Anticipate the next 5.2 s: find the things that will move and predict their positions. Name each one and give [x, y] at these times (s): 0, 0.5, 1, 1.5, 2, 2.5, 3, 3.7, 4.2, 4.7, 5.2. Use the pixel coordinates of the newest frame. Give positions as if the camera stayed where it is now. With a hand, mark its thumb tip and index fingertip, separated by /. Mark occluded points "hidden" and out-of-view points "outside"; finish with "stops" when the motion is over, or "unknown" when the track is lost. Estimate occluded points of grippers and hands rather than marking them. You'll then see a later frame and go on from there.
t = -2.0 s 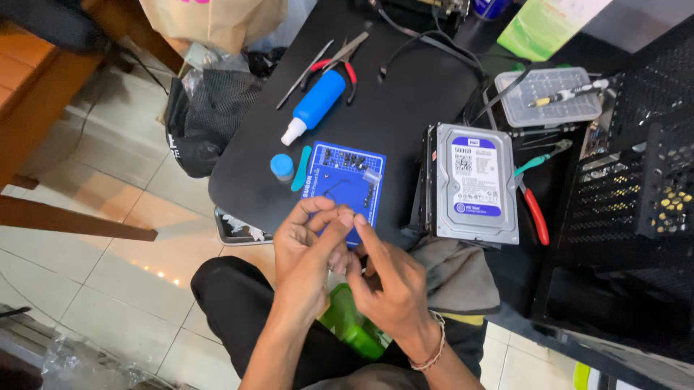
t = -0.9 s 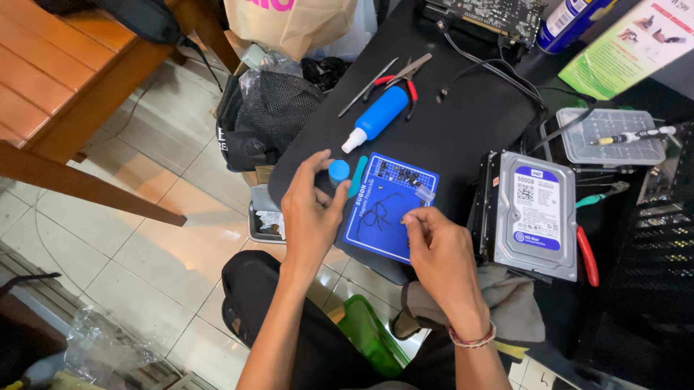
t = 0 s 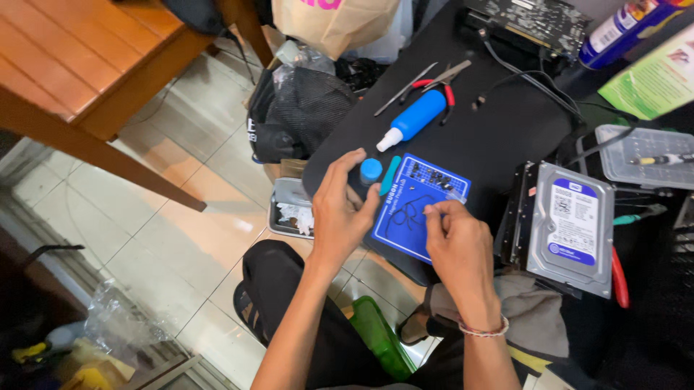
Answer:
tiny dark screw: [425, 208] [359, 244] [281, 311] [270, 332] [311, 314] [479, 306] [547, 320] [548, 324] [537, 321] [453, 276] hidden
left hand: [374, 187]/[365, 159] [352, 252]/[353, 244] [276, 324]/[276, 319] [264, 349]/[262, 344] [306, 332]/[305, 325] [479, 320]/[484, 311] [553, 333]/[561, 327] [556, 338]/[560, 334] [545, 336]/[549, 335] [448, 278]/[453, 278] [419, 241]/[420, 239]
right hand: [432, 211]/[431, 218] [366, 243]/[366, 258] [290, 307]/[289, 315] [280, 328]/[277, 332] [319, 305]/[316, 308] [479, 305]/[471, 302] [541, 318]/[534, 318] [539, 316]/[528, 318] [531, 314]/[522, 314] [464, 298]/[446, 275] [447, 248]/[442, 229]

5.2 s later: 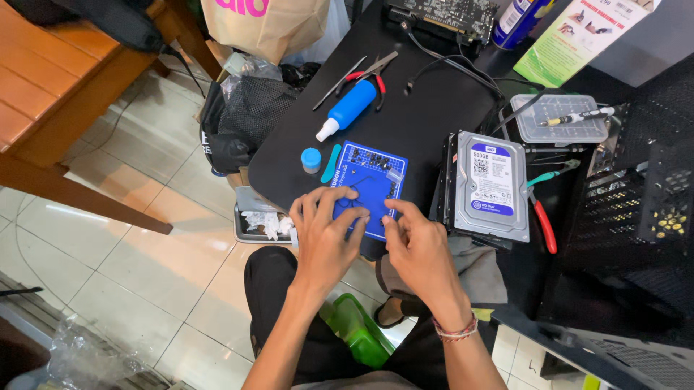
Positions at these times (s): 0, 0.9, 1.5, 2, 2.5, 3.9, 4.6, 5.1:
left hand: [363, 218]/[363, 216] [365, 221]/[363, 218] [381, 229]/[380, 219] [375, 225]/[380, 220] [372, 222]/[376, 218] [342, 168]/[353, 154] [334, 167]/[348, 163] [339, 174]/[351, 156]
right hand: [388, 221]/[384, 205] [387, 223]/[382, 210] [408, 235]/[407, 211] [399, 237]/[392, 219] [400, 232]/[393, 219] [397, 177]/[394, 159] [400, 179]/[396, 158] [392, 183]/[380, 163]

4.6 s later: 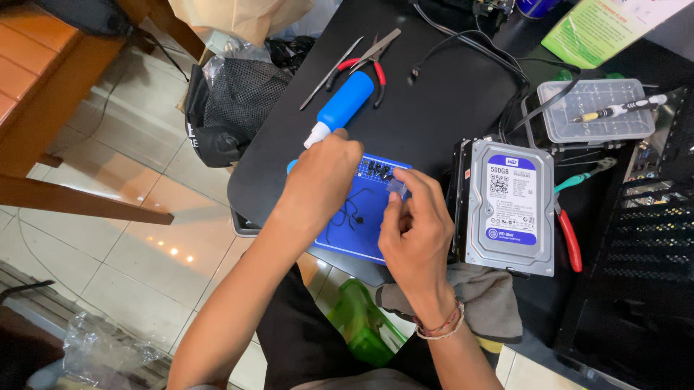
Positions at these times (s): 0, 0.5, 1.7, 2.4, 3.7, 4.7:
bunch of small black screws: hidden hidden [411, 213] [415, 215] [422, 221] [571, 353]
left hand: [328, 173]/[344, 169] [334, 180]/[348, 158] [357, 179]/[367, 166] [340, 172]/[361, 164] [378, 180]/[380, 205] [568, 312]/[563, 331]
right hand: [403, 195]/[398, 171] [394, 197]/[380, 173] [427, 171]/[397, 149] [436, 175]/[405, 146] [442, 175]/[407, 142] [621, 320]/[600, 268]

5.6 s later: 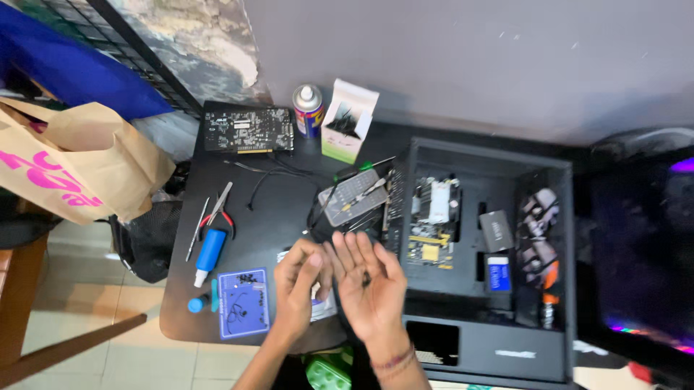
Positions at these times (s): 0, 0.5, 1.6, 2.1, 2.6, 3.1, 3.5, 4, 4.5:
precision screwdriver with black, silver and yellow handle: [364, 194] [364, 194] [482, 214] [549, 242] [536, 300] [539, 269] [546, 273] [514, 263] [508, 266]
bunch of small black screws: [365, 280] [413, 223] [463, 231] [516, 253] [523, 258] [545, 263] [545, 266] hidden hidden
left hand: [317, 254]/[319, 273] [361, 217]/[358, 218] [470, 231]/[471, 208] [512, 254]/[528, 249] [513, 241]/[530, 273] [554, 265]/[549, 258] [557, 269]/[553, 263] [529, 247]/[534, 253] [527, 239]/[531, 241]
right hand: [374, 248]/[359, 236] [421, 193]/[395, 178] [466, 195]/[437, 192] [510, 217]/[486, 217] [522, 223]/[493, 221] [546, 226]/[501, 219] [545, 228]/[498, 220] [533, 227]/[550, 259] [506, 301]/[520, 306]

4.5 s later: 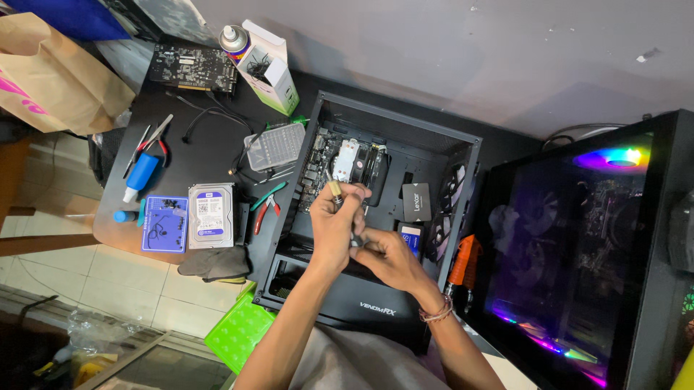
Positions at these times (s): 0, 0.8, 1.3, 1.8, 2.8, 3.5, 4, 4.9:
precision screwdriver with black, silver and yellow handle: [346, 218] [379, 208] [378, 209] [376, 208] [392, 231] [394, 232] [403, 227] [401, 219]
left hand: [360, 194]/[362, 195] [355, 166]/[356, 160] [357, 169]/[358, 160] [356, 172]/[355, 164] [356, 202]/[360, 202] [359, 211]/[369, 208] [368, 204]/[377, 202] [338, 224]/[339, 214]
right hand: [352, 254]/[363, 260] [387, 223]/[390, 252] [389, 221]/[394, 252] [385, 224]/[392, 258] [392, 237]/[410, 261] [395, 232]/[402, 236] [382, 217]/[393, 214] [384, 215]/[389, 212]

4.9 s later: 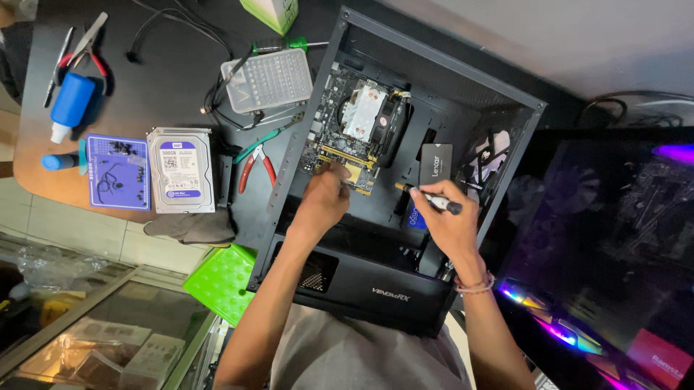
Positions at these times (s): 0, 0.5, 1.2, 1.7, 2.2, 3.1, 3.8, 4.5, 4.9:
precision screwdriver with black, silver and yellow handle: [432, 199] [410, 182] [407, 180] [405, 181] [405, 181] [403, 175] [407, 179] [397, 170] [403, 178]
left hand: [347, 190]/[347, 177] [343, 200]/[341, 190] [341, 198]/[338, 188] [356, 190]/[355, 185] [400, 184]/[410, 175] [408, 183]/[412, 160] [405, 184]/[409, 173] [388, 179]/[413, 160] [407, 194]/[419, 165]
right hand: [412, 194]/[419, 191] [397, 180]/[402, 176] [392, 178]/[399, 174] [390, 176]/[398, 173] [392, 180]/[400, 176] [400, 179]/[403, 180] [401, 185]/[403, 179] [390, 186]/[402, 185] [390, 184]/[396, 174]

